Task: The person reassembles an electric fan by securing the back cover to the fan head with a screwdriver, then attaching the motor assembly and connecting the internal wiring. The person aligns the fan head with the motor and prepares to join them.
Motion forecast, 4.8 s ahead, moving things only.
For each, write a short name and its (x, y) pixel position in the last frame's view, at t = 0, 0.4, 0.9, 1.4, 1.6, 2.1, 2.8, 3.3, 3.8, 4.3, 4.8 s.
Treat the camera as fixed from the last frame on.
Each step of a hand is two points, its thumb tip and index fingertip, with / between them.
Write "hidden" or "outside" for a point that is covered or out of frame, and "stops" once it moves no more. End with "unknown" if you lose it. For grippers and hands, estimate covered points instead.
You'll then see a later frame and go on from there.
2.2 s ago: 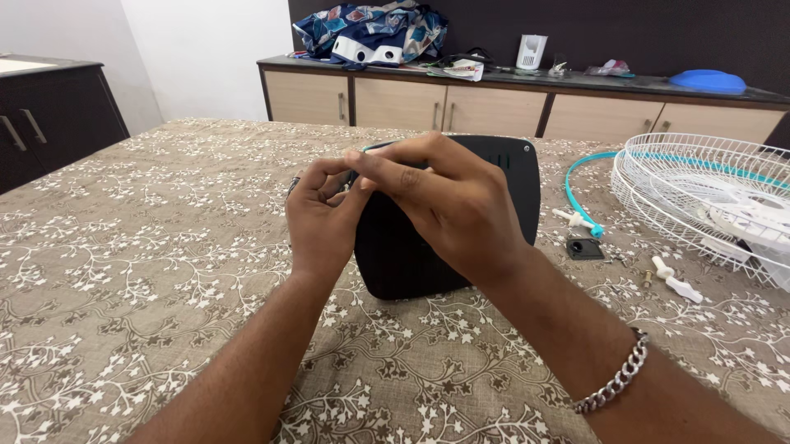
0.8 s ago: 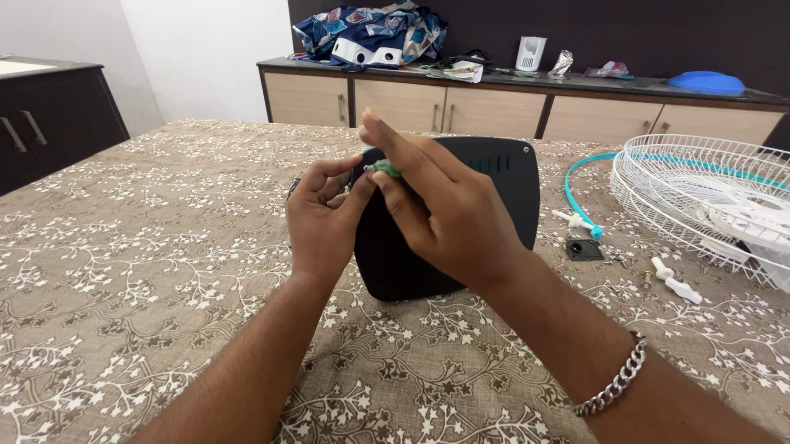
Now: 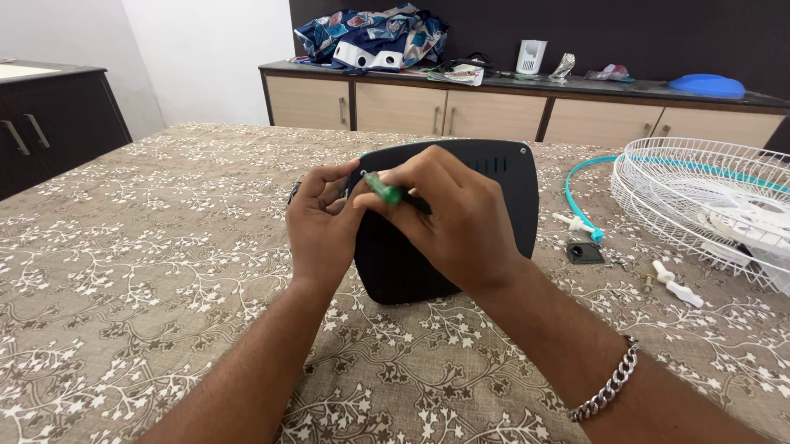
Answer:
black and teal fan base: (442, 222) (433, 223) (416, 226) (435, 218) (444, 219) (452, 218) (463, 208) (447, 149) (445, 160) (446, 158) (416, 146)
green screwdriver: (388, 192) (459, 140) (619, 192) (620, 278) (640, 280) (654, 287) (599, 236) (484, 220) (474, 249) (470, 247) (493, 230)
small silver screw: hidden hidden hidden hidden hidden hidden hidden (439, 214) (431, 250) (430, 248) (411, 234)
left hand: (368, 187)/(355, 167) (378, 190)/(362, 159) (349, 212)/(347, 214) (384, 232)/(363, 237) (396, 235)/(381, 234) (408, 252)/(390, 239) (408, 221)/(397, 222) (405, 201)/(408, 200) (410, 217)/(411, 213) (409, 217)/(411, 209) (390, 211)/(394, 209)
right hand: (366, 205)/(393, 183) (457, 112)/(476, 109) (585, 198)/(595, 213) (599, 298)/(597, 292) (618, 302)/(617, 296) (639, 308)/(647, 308) (559, 239)/(547, 244) (451, 222)/(444, 218) (441, 250)/(435, 253) (440, 249)/(433, 256) (514, 194)/(489, 207)

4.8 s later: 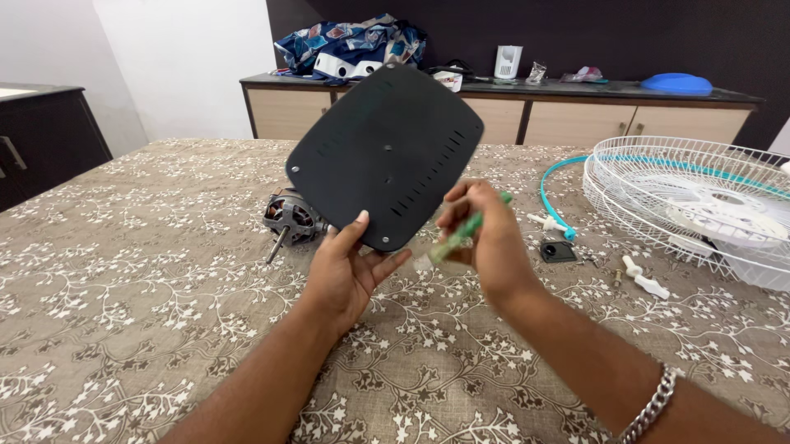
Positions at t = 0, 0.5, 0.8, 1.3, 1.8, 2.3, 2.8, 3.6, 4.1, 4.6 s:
black and teal fan base: (385, 153) (362, 147) (391, 154) (415, 161) (413, 162) (414, 161) (409, 161) (419, 162) (414, 162) (398, 153)
green screwdriver: (462, 232) (462, 194) (451, 198) (412, 261) (427, 251) (425, 263) (427, 265) (425, 260) (469, 198) (448, 224)
small silver screw: (385, 239) (390, 240) (394, 241) (398, 245) (403, 249) (409, 254) hidden hidden (408, 251) (402, 240)
left hand: (362, 217)/(368, 215) (369, 216)/(378, 211) (371, 216)/(381, 217) (387, 227)/(390, 216) (389, 227)/(389, 213) (387, 226)/(388, 215) (385, 226)/(384, 209) (391, 226)/(389, 213) (401, 239)/(388, 214) (391, 236)/(381, 208)
right hand: (479, 196)/(456, 209) (451, 197)/(448, 194) (440, 213)/(430, 221) (412, 268)/(411, 249) (412, 266)/(408, 238) (414, 276)/(411, 239) (413, 277)/(404, 247) (408, 270)/(426, 255) (488, 171)/(455, 201) (427, 232)/(426, 224)

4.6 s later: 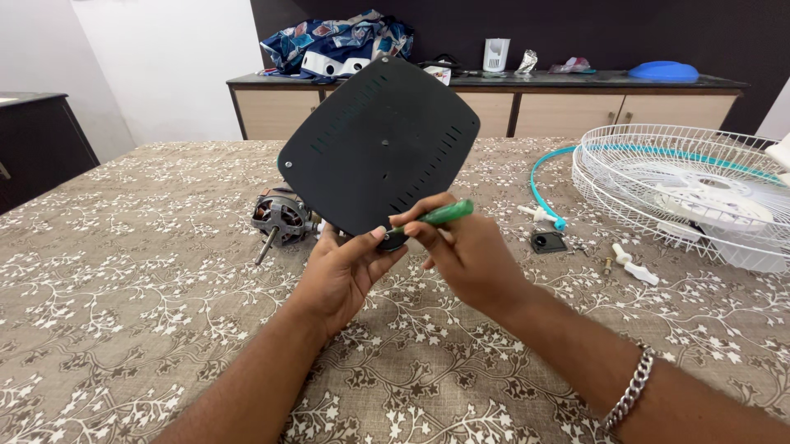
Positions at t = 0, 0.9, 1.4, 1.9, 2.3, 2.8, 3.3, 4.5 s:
black and teal fan base: (380, 148) (385, 149) (392, 151) (391, 154) (397, 154) (394, 154) stops
green screwdriver: (432, 217) (436, 222) (427, 221) (424, 217) (407, 225) (403, 222) (398, 226) (409, 218)
right hand: (412, 226)/(410, 218) (411, 232)/(410, 224) (405, 238)/(418, 181) (406, 232)/(417, 194) (416, 227)/(396, 181) (419, 221)/(398, 190) (406, 227)/(382, 196) (409, 225)/(397, 183)

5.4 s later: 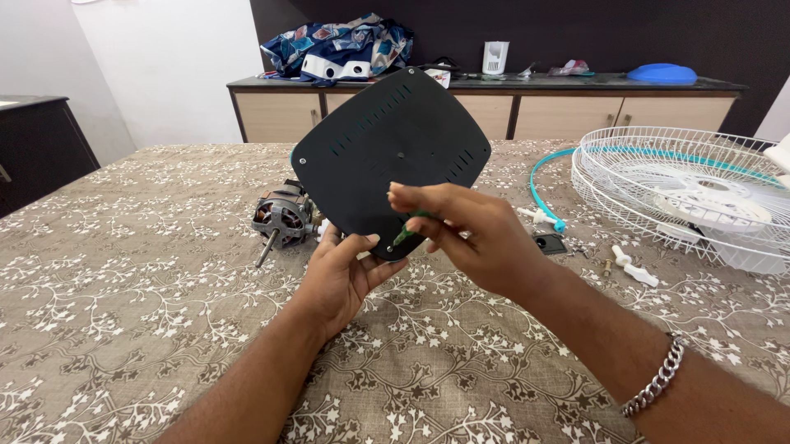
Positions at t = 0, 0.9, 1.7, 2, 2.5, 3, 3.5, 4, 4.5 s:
black and teal fan base: (395, 159) (391, 158) (385, 155) (386, 156) (400, 159) (397, 159) (396, 159) (393, 160) (370, 157)
green screwdriver: (411, 227) (402, 234) (408, 227) (408, 230) (406, 228) (413, 227) (410, 230) (414, 238) (425, 244)
right hand: (414, 228)/(393, 192) (409, 243)/(395, 219) (411, 241)/(392, 199) (399, 251)/(384, 214) (418, 223)/(389, 180) (418, 233)/(409, 209) (412, 243)/(401, 186) (409, 249)/(412, 223) (406, 245)/(409, 222)

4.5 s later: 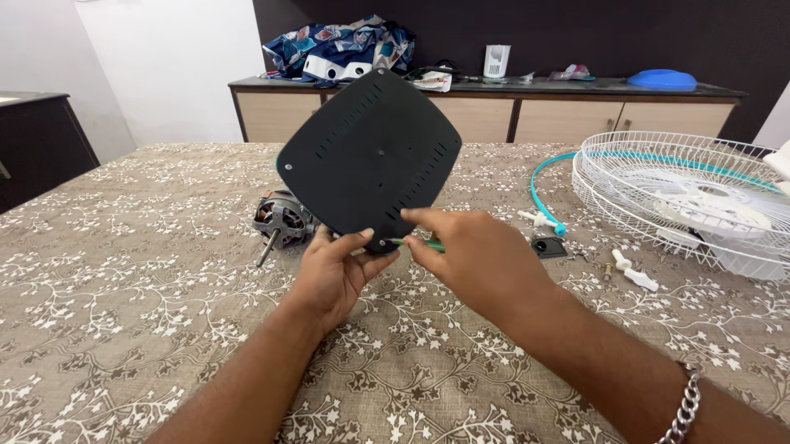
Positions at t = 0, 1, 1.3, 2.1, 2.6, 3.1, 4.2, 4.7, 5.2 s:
black and teal fan base: (373, 157) (372, 159) (378, 162) (399, 169) (394, 174) (402, 171) (398, 176) (401, 179) (404, 181)
green screwdriver: (427, 244) (434, 249) (434, 255) (417, 279) (412, 274) (421, 274) (433, 273) (431, 272) (405, 275)
small silver screw: (381, 243) (386, 249) (389, 251) (391, 263) (393, 266) (388, 262) (397, 263) (398, 266) (393, 271)
left hand: (363, 231)/(359, 215) (364, 219)/(361, 206) (369, 221)/(358, 207) (385, 238)/(355, 204) (384, 237)/(357, 212) (386, 237)/(358, 205) (385, 233)/(360, 212) (386, 234)/(361, 214) (387, 239)/(364, 220)
right hand: (407, 245)/(411, 222) (416, 256)/(426, 253) (418, 263)/(423, 256) (430, 271)/(410, 287) (424, 289)/(436, 293) (429, 272)/(414, 284) (425, 282)/(420, 272) (427, 282)/(424, 273) (420, 286)/(424, 290)

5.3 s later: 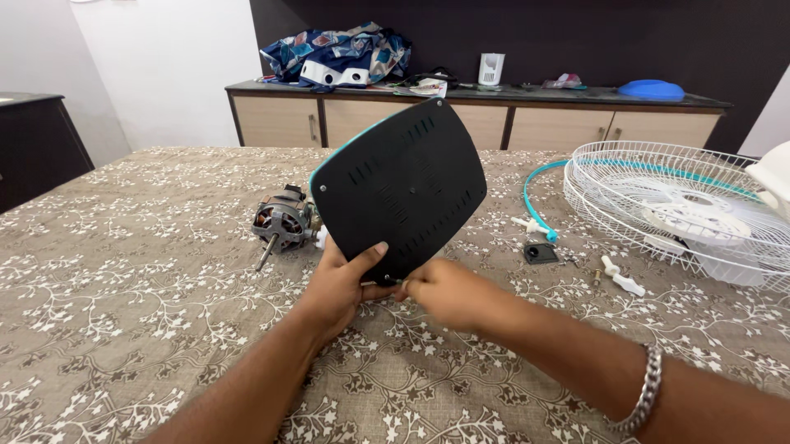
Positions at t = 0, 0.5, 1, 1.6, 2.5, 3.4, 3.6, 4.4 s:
black and teal fan base: (402, 190) (404, 197) (405, 198) (406, 198) (406, 201) (403, 199) (402, 204) (378, 245)
green screwdriver: (399, 281) (404, 283) (398, 284) (398, 286) (397, 284) (394, 283) (443, 266) (489, 243)
small silver screw: (388, 277) (390, 278) (388, 281) (388, 281) (390, 282) (384, 280) (374, 281) (320, 325)
left hand: (382, 246)/(363, 226) (384, 248)/(363, 231) (384, 248)/(364, 236) (382, 247)/(366, 233) (384, 245)/(365, 243) (378, 244)/(360, 238) (371, 239)/(354, 228) (254, 218)/(297, 207)
right hand: (401, 285)/(393, 297) (419, 294)/(420, 292) (406, 289)/(415, 298) (399, 285)/(396, 305) (410, 295)/(417, 300) (398, 280)/(398, 291) (428, 241)/(430, 264) (451, 243)/(473, 247)

